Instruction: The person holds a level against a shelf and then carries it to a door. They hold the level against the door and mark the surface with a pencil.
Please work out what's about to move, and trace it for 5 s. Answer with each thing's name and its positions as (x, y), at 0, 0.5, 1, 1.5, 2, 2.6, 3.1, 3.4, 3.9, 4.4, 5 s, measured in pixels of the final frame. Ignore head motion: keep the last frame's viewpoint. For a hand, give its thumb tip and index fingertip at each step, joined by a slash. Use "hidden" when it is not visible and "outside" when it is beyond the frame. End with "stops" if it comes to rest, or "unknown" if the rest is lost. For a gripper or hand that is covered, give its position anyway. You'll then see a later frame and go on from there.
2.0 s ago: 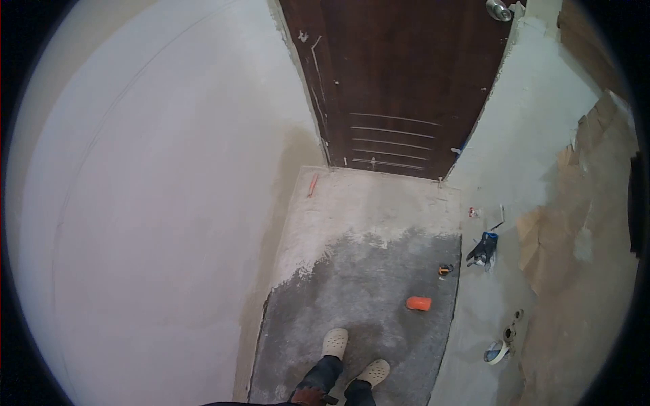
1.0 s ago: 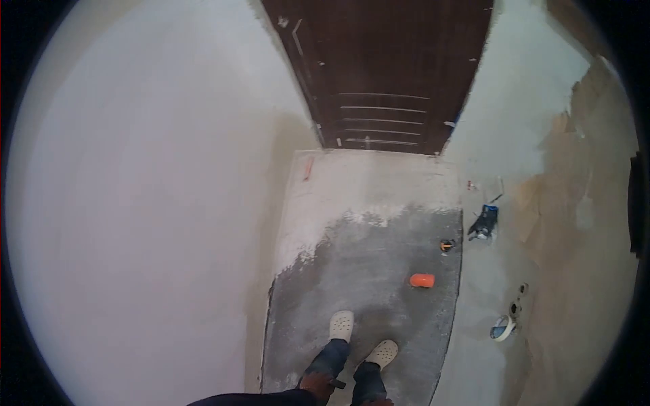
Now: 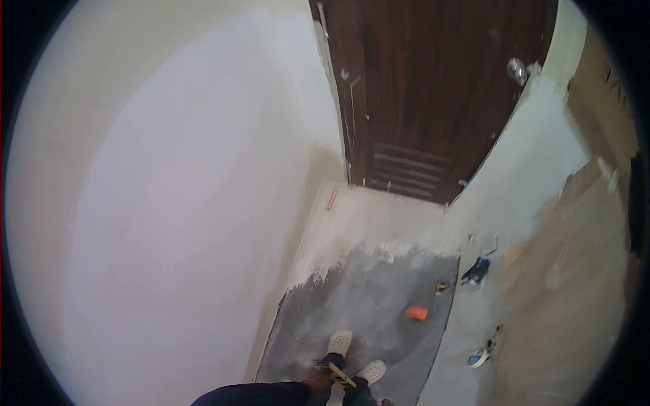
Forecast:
yellow spirit level: (338, 374) (336, 285) (390, 180) (400, 158) (393, 158) (395, 158) (396, 148) (400, 146) (401, 151) stops
left hand: (332, 377)/(331, 373) (323, 286)/(324, 286) (358, 174)/(367, 176) (360, 162)/(368, 160) (361, 169)/(367, 166) (377, 169)/(369, 167) (355, 153)/(360, 152) (358, 146)/(359, 147) (359, 151)/(361, 153) (364, 155)/(365, 159) (366, 156)/(367, 159)
right hand: (374, 405)/(382, 401) (434, 369)/(439, 372) (493, 254)/(485, 266) (493, 163)/(482, 174) (469, 140)/(461, 152) (470, 139)/(465, 151) (482, 152)/(474, 155) (483, 160)/(478, 161) stops

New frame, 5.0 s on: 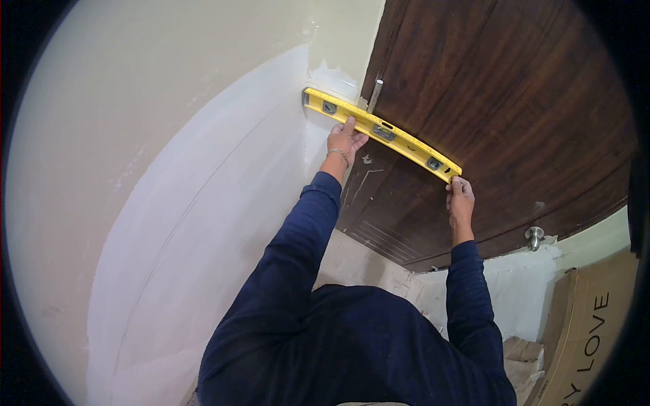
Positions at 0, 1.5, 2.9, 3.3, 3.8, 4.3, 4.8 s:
orange pencil: hidden hidden (447, 178) (459, 162) (460, 163) (462, 175) (443, 151)
right hand: (457, 177)/(452, 179) (454, 168)/(450, 171) (462, 161)/(458, 161) (463, 166)/(464, 164) (462, 170)/(464, 169) (475, 171)/(469, 174) (453, 160)/(452, 156)

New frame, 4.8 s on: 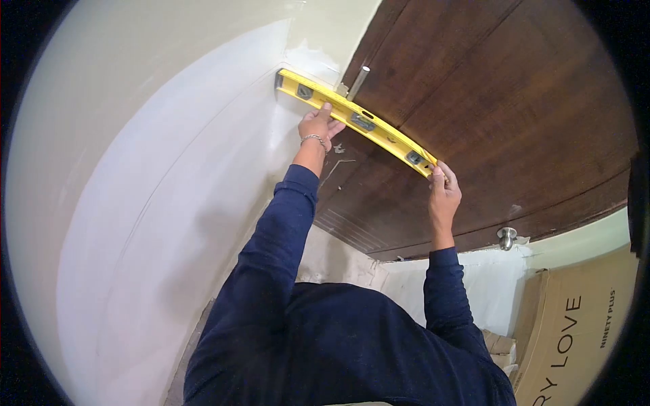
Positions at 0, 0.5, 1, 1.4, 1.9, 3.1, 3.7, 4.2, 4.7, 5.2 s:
yellow spirit level: (362, 121) (359, 120) (363, 121) (362, 121) (363, 121) (417, 186) (461, 198) (458, 197) stops
orange pencil: (430, 158) (364, 111) (448, 172) (394, 132) (391, 128) (452, 263) (475, 256) (472, 254) stops
left hand: (328, 103)/(327, 109) (328, 103)/(327, 109) (328, 104)/(328, 109) (329, 103)/(328, 109) (330, 103)/(330, 108) (389, 164)/(388, 167) (439, 180)/(434, 183) (442, 179)/(434, 181) (441, 173)/(434, 177) (439, 174)/(433, 175)
right hand: (440, 170)/(438, 164) (370, 120)/(372, 112) (449, 182)/(452, 176) (399, 141)/(402, 133) (394, 140)/(397, 132) (476, 244)/(466, 244) (498, 235)/(486, 233) (490, 231)/(482, 231) stops

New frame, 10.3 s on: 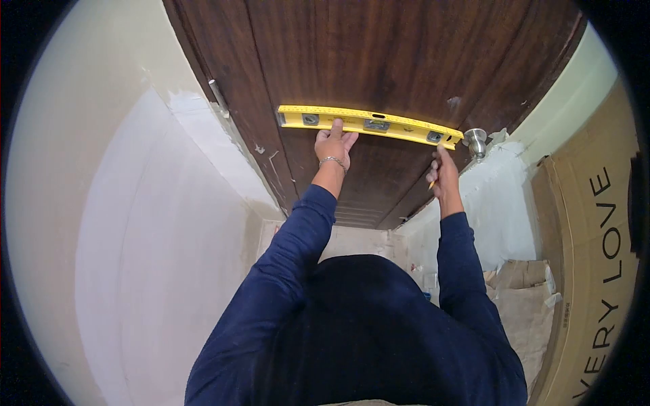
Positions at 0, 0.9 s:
orange pencil: (433, 183) (382, 115)
right hand: (438, 149)/(433, 153) (395, 123)/(396, 120)

